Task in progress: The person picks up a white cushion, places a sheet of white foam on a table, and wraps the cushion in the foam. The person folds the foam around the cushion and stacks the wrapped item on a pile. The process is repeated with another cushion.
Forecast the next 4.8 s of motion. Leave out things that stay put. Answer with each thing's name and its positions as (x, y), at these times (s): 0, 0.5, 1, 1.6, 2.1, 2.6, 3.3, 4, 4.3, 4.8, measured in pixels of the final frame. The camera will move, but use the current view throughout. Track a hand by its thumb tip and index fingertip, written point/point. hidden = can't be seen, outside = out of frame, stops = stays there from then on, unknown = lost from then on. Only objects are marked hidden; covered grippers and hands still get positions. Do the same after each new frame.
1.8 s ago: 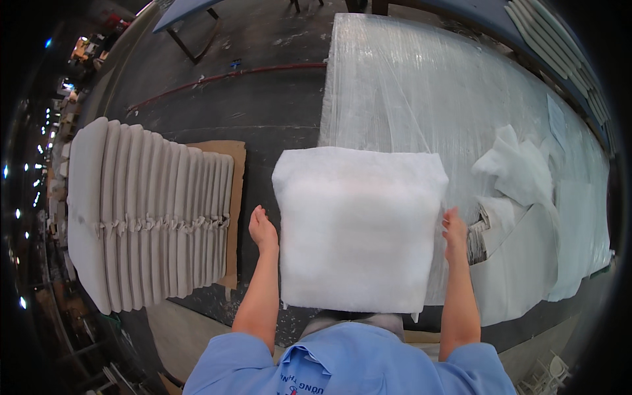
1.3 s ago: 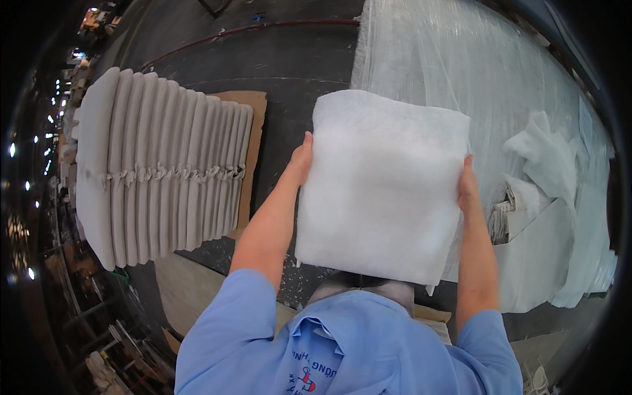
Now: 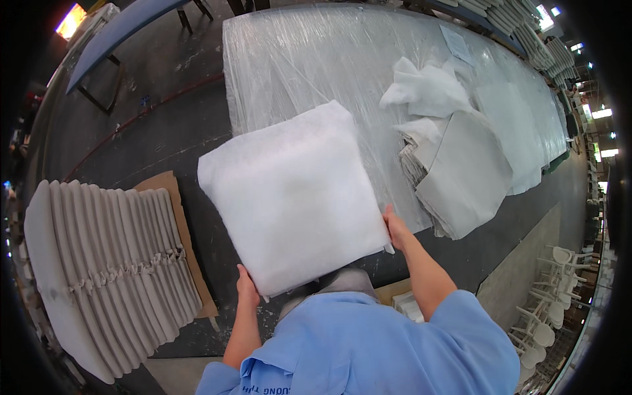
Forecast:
cushion covered with white foam sheet: (296, 200) (295, 199) (300, 206) (325, 158) (332, 181) (309, 194) (306, 188) (322, 212) (319, 186) (330, 197)
left hand: (236, 262)/(253, 262) (225, 237)/(236, 238) (227, 197)/(226, 200) (202, 178)/(217, 159) (242, 203)/(234, 172) (242, 217)/(231, 185) (245, 237)/(231, 202) (231, 202)/(237, 192) (203, 128)/(202, 124) (356, 213)/(344, 170)
right hand: (386, 203)/(373, 216) (380, 178)/(378, 188) (349, 158)/(356, 166) (432, 171)/(430, 155) (425, 207)/(426, 191) (391, 268)/(433, 208) (346, 150)/(348, 147) (359, 195)/(350, 197) (337, 166)/(328, 169) (321, 180)/(317, 182)

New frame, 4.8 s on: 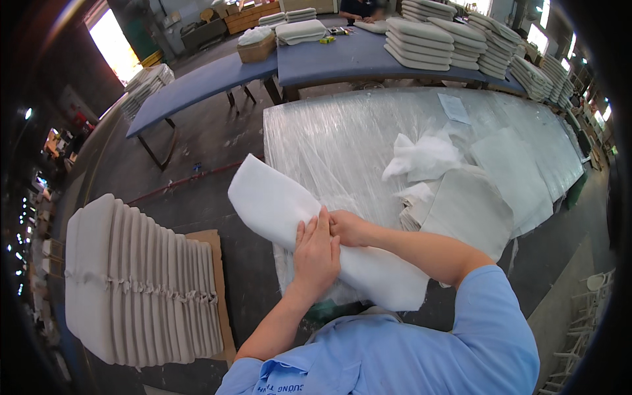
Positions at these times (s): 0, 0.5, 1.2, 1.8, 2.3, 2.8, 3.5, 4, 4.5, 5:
cushion covered with white foam sheet: (326, 240) (342, 239) (305, 226) (291, 252) (307, 255) (305, 252) (308, 261) (302, 265) (301, 260) (296, 262)
left hand: (332, 240)/(322, 212) (338, 230)/(326, 206) (308, 251)/(314, 245) (284, 244)/(279, 221) (301, 246)/(281, 210) (291, 222)/(281, 199) (299, 232)/(301, 218) (298, 235)/(296, 225) (319, 292)/(322, 286) (314, 297)/(316, 287)
right hand: (318, 226)/(318, 230) (365, 229)/(359, 231) (341, 240)/(333, 247) (317, 278)/(313, 287) (280, 198)/(280, 206) (296, 194)/(293, 198) (296, 200)/(295, 203) (314, 260)/(308, 261) (321, 268)/(313, 273) (322, 301)/(314, 304)

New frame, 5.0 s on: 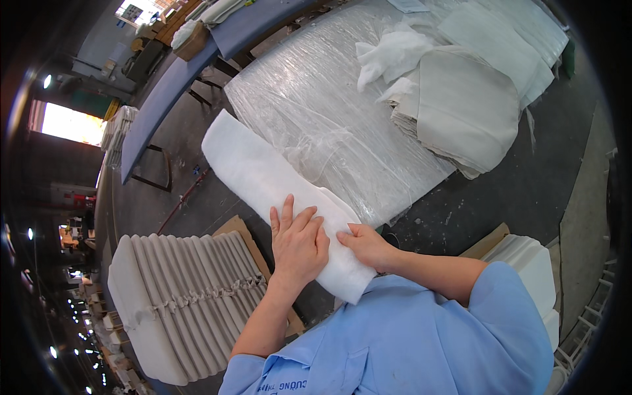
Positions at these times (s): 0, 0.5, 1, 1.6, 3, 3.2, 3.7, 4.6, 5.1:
right hand: (336, 234)/(331, 239) (334, 232)/(345, 240) (340, 223)/(344, 222) (341, 216)/(342, 212) (300, 198)/(308, 205) (298, 202)/(309, 208) (291, 169)/(286, 174) (284, 172)/(294, 184) (241, 144)/(254, 147)

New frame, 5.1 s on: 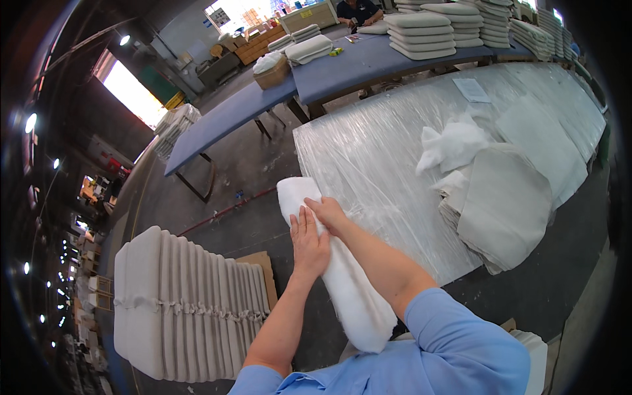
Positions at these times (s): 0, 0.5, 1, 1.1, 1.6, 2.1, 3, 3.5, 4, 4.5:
cushion covered with white foam sheet: (339, 269) (327, 279) (323, 280) (322, 281) (328, 282) (328, 286) (328, 290) (333, 287) stops
left hand: (323, 231)/(306, 209) (298, 216)/(294, 198) (291, 212)/(290, 199) (290, 214)/(290, 201) (284, 220)/(285, 208) (285, 218)/(287, 206) (286, 216)/(288, 206) (288, 207)/(291, 203) stops
right hand: (304, 199)/(313, 204) (306, 212)/(313, 218) (311, 214)/(317, 218) (311, 216)/(316, 220) (320, 211)/(328, 210) (300, 217)/(305, 226) (308, 216)/(311, 220) (298, 210)/(298, 217) (324, 231)/(325, 230) (318, 229)/(320, 233)

